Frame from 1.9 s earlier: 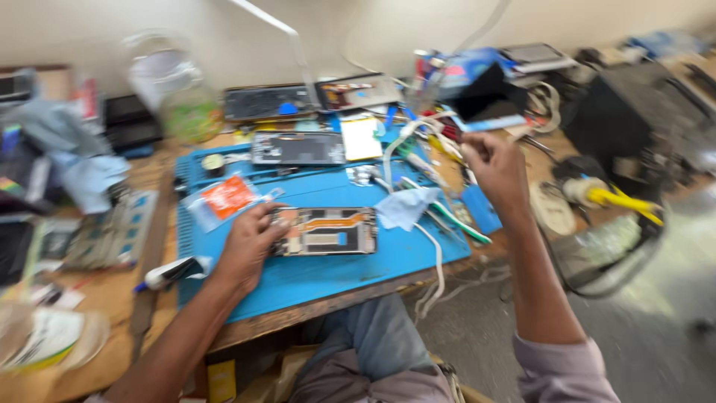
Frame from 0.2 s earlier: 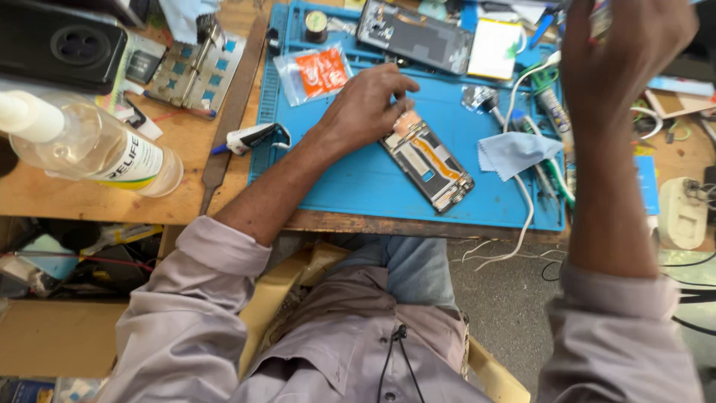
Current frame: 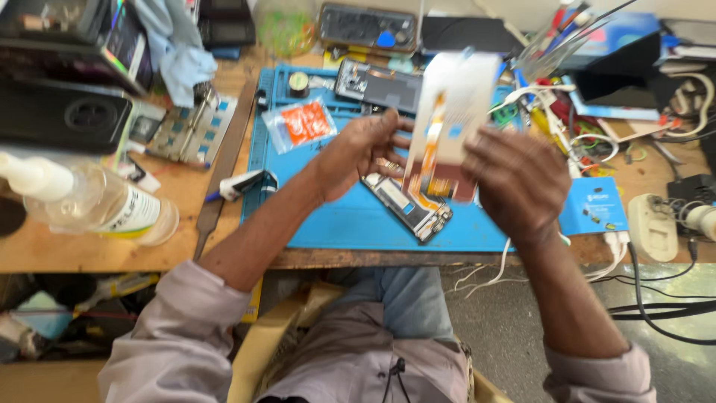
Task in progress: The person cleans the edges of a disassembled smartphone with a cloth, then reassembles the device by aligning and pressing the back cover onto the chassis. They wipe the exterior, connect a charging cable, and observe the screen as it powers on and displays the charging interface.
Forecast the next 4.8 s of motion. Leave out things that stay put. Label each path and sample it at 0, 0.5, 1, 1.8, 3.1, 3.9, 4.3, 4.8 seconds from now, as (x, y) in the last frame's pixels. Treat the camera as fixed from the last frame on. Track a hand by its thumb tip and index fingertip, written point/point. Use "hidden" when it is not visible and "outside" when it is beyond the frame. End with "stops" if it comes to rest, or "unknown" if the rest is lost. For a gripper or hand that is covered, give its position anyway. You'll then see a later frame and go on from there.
smartphone chassis with orange flex cables: (407, 199) (407, 199) (407, 199) (404, 190) (380, 197) (388, 187) (386, 181) (380, 195)
replacement display panel with printed film: (452, 125) (448, 148) (444, 167) (515, 202) (463, 192) (431, 175) (411, 174) (399, 182)
left hand: (397, 120)/(418, 132) (423, 151)/(431, 143) (427, 183)/(436, 161) (366, 163)/(369, 134) (343, 144)/(353, 128) (350, 139)/(372, 116) (361, 141)/(386, 115) (357, 145)/(390, 117)
right hand: (474, 149)/(474, 156) (495, 194)/(460, 180) (484, 200)/(433, 180) (523, 243)/(493, 201) (425, 253)/(458, 216) (407, 247)/(449, 195) (393, 242)/(429, 187) (387, 240)/(413, 192)

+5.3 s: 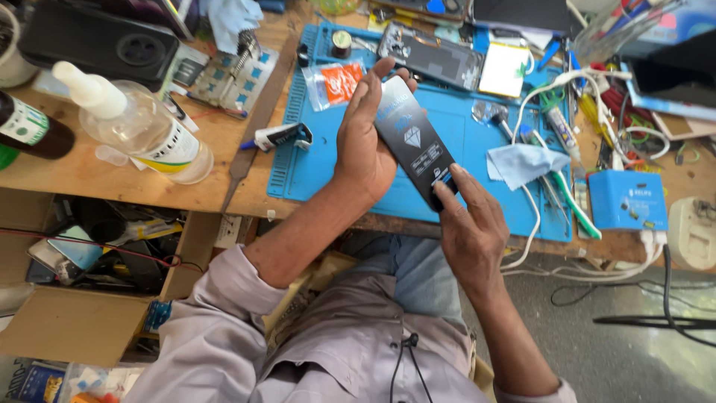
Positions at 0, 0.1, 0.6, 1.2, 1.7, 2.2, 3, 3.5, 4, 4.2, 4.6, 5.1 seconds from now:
smartphone chassis with orange flex cables: (412, 144) (430, 139) (423, 147) (415, 165) (418, 172) (420, 174) (429, 180) (417, 140) (417, 82) (423, 96) (428, 101) (424, 102)
replacement display panel with printed film: (414, 142) (433, 139) hidden hidden hidden hidden hidden hidden hidden hidden hidden hidden
white phone battery with yellow edges: (503, 69) (503, 69) (503, 69) (503, 69) (503, 69) (503, 69) (503, 69) (503, 69) (546, 54) (478, 94) (430, 107) (426, 107)
left hand: (379, 81)/(398, 62) (386, 71)/(404, 58) (366, 118)/(431, 102) (376, 134)/(431, 128) (383, 138)/(437, 135) (383, 139)/(445, 143) (405, 139)/(447, 146) (415, 134)/(424, 109) (410, 67)/(420, 50) (393, 63)/(427, 62) (394, 74)/(430, 72) (429, 105)/(426, 73)
right hand: (443, 208)/(445, 180) (461, 197)/(470, 174) (459, 197)/(464, 180) (417, 163)/(415, 143) (425, 165)/(417, 144) (429, 169)/(418, 151) (431, 163)/(428, 147) (496, 79)/(522, 52) (549, 65)/(554, 50) (495, 106)/(499, 86) (443, 118)/(446, 96) (441, 114)/(451, 91)

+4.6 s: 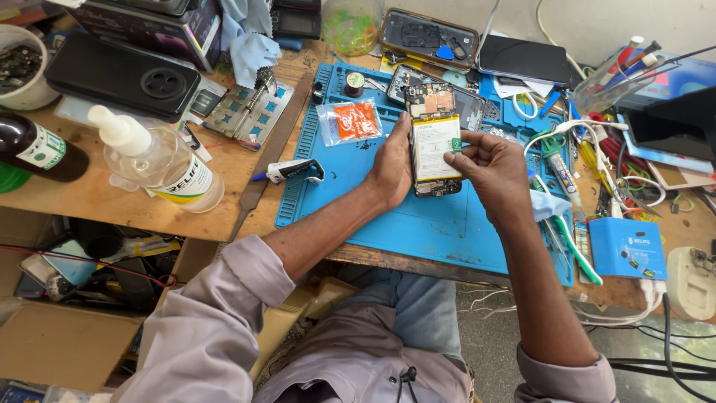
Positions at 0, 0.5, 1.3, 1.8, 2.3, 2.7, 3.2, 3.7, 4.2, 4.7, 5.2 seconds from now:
smartphone chassis with orange flex cables: (433, 139) (430, 141) (446, 156) (447, 157) (441, 149) (433, 146) (445, 161) (443, 156) (450, 176) (451, 200) (451, 201)
replacement display panel with printed film: hidden hidden hidden hidden hidden hidden hidden hidden (447, 180) (451, 206) (450, 207)
white phone battery with yellow edges: (436, 149) (432, 150) (446, 168) (446, 168) (441, 161) (439, 150) (445, 176) (446, 169) hidden hidden hidden
left hand: (402, 112)/(436, 112) (435, 143)/(432, 113) (447, 161)/(448, 127) (449, 162)/(451, 127) (443, 152)/(446, 114) (437, 138)/(436, 113) (450, 157)/(446, 122) (445, 152)/(446, 112) (432, 164)/(435, 130) (424, 193)/(424, 180) (426, 197)/(425, 184)
right hand: (447, 157)/(451, 136) (446, 154)/(457, 133) (465, 133)/(469, 118) (466, 133)/(471, 118) (453, 152)/(478, 122) (426, 189)/(442, 152) (463, 141)/(465, 128) (452, 164)/(481, 129) (465, 201)/(468, 179) (467, 197)/(465, 190) (459, 198)/(459, 193)

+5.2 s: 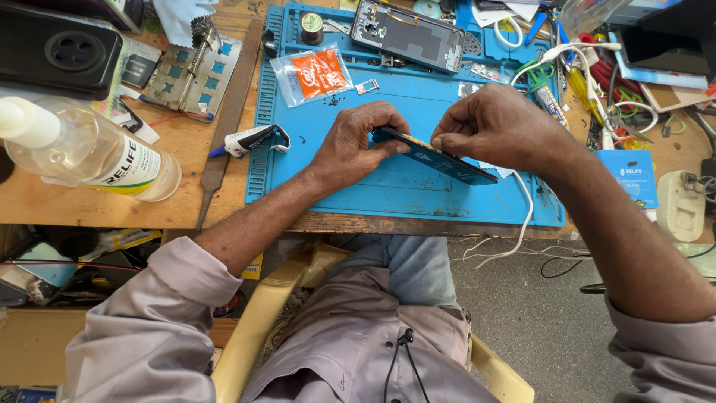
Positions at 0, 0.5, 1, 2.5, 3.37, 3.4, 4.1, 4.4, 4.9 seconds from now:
right hand: (443, 147)/(442, 142) (445, 147)/(444, 141) (446, 148)/(446, 141) (442, 138)/(445, 135) (442, 141)/(444, 137) (441, 141)/(444, 137) (442, 139)/(448, 138) (443, 140)/(448, 138) (444, 133)/(442, 130)

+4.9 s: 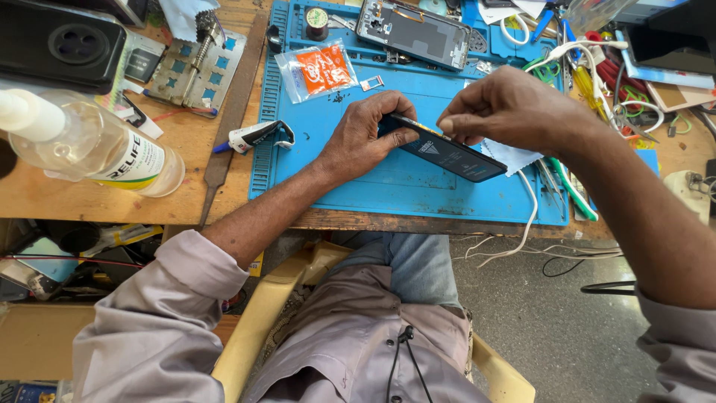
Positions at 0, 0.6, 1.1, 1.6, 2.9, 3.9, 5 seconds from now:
smartphone chassis with orange flex cables: (443, 141) (451, 87) (446, 47) (431, 52) (446, 44) stops
replacement display panel with printed film: (443, 150) (451, 87) (446, 47) (431, 52) (446, 44) stops
left hand: (418, 138)/(409, 126) (417, 88)/(424, 64) (432, 39)/(439, 23) (409, 64)/(415, 50) (415, 55)/(432, 49) (418, 61)/(430, 55) (416, 54)/(424, 60)
right hand: (448, 130)/(446, 128) (460, 109)/(459, 91) (449, 68)/(448, 55) (434, 74)/(433, 58) (453, 68)/(447, 53) (452, 68)/(448, 54) (448, 74)/(445, 57)

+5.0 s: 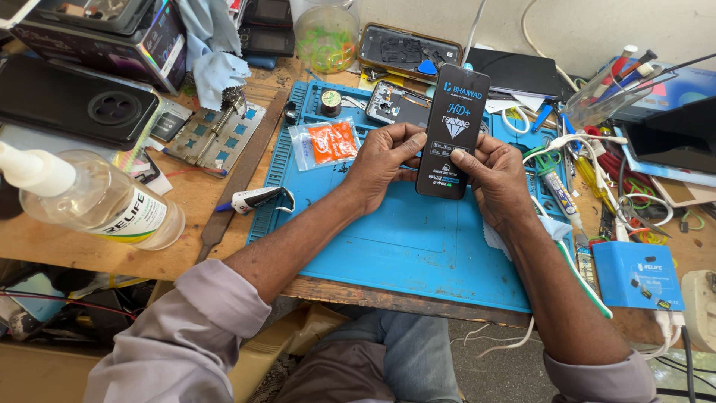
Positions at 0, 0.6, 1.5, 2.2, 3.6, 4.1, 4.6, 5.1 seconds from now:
left hand: (424, 136)/(432, 141) (424, 131)/(427, 143) (425, 129)/(435, 141) (424, 136)/(428, 144) (439, 146)/(449, 138) (436, 141)/(445, 137) (428, 129)/(432, 143) (426, 124)/(431, 138)

